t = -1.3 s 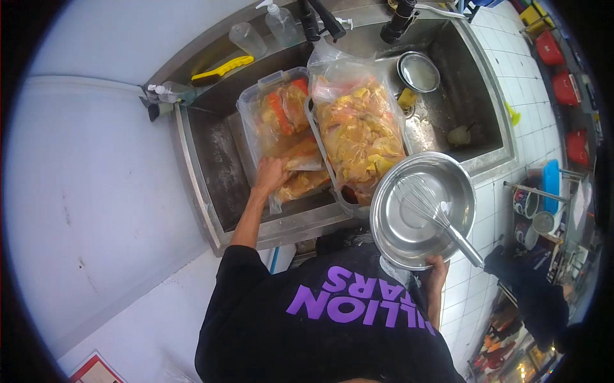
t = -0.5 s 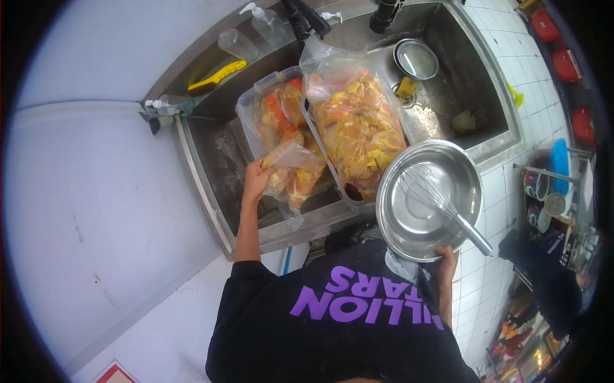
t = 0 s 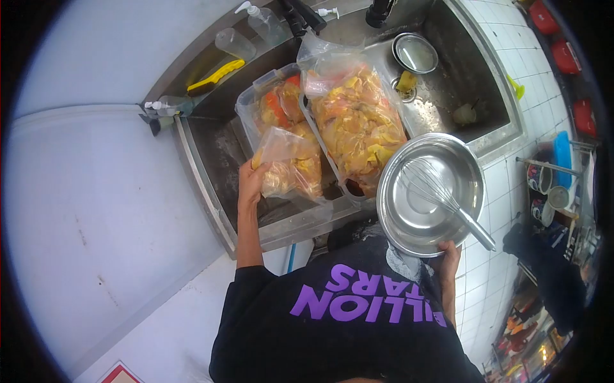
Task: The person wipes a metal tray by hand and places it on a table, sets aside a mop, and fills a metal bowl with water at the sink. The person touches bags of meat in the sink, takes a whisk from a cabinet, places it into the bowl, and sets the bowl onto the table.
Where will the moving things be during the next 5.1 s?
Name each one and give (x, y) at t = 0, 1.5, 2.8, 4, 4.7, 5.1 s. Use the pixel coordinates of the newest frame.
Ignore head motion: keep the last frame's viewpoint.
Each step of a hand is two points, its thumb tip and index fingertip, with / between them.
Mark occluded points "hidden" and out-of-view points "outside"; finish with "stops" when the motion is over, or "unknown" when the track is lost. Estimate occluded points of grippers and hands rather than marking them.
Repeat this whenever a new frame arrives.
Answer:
large steel mixing bowl: (431, 194) (436, 193) (438, 204) (443, 209) (445, 204) (449, 206)
metal whisk: (451, 205) (457, 207) (455, 218) (459, 225) stops
small plastic bag of meat: (282, 156) (270, 158) (281, 167) (276, 137) (278, 142) (278, 142)
left hand: (270, 164)/(271, 156) (261, 163)/(262, 152) (298, 170)/(285, 137) (298, 151)/(296, 141) (306, 145)/(309, 144) (373, 169)/(354, 136)
right hand: (443, 246)/(446, 229) (441, 246)/(448, 229) (441, 255)/(444, 241) (442, 260)/(449, 247) stops

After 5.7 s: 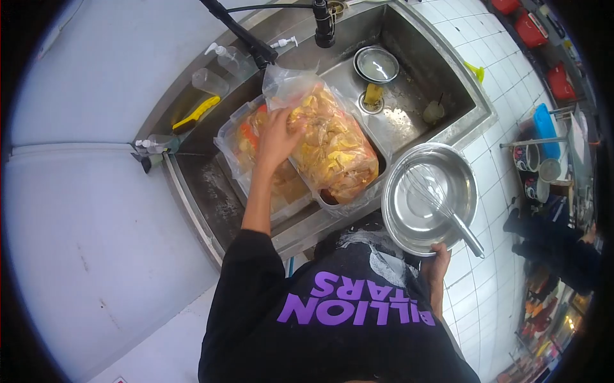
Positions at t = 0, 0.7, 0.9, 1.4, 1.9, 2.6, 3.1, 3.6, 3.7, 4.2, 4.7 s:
large steel mixing bowl: (430, 199) (428, 197) (426, 195) (427, 200) (470, 193) (541, 127) (539, 65) (515, 14) (506, 5) outside outside
metal whisk: (447, 212) (444, 209) (443, 207) (444, 210) (487, 200) (549, 133) (546, 69) (518, 13) (509, 4) outside outside
left hand: (306, 129)/(291, 109) (325, 112)/(305, 91) (328, 113)/(312, 99) (324, 136)/(305, 120) (443, 214)/(435, 198) (532, 143)/(527, 130) (538, 78)/(531, 70) (525, 29)/(516, 25) (517, 20)/(508, 17) outside outside
right hand: (435, 247)/(438, 232) (430, 248)/(435, 234) (430, 245)/(435, 232) (437, 245)/(442, 234) (487, 234)/(486, 218) (561, 162)/(548, 154) (526, 155)/(524, 158) (537, 62)/(536, 59) (534, 42)/(533, 40) (493, 26)/(493, 30) outside

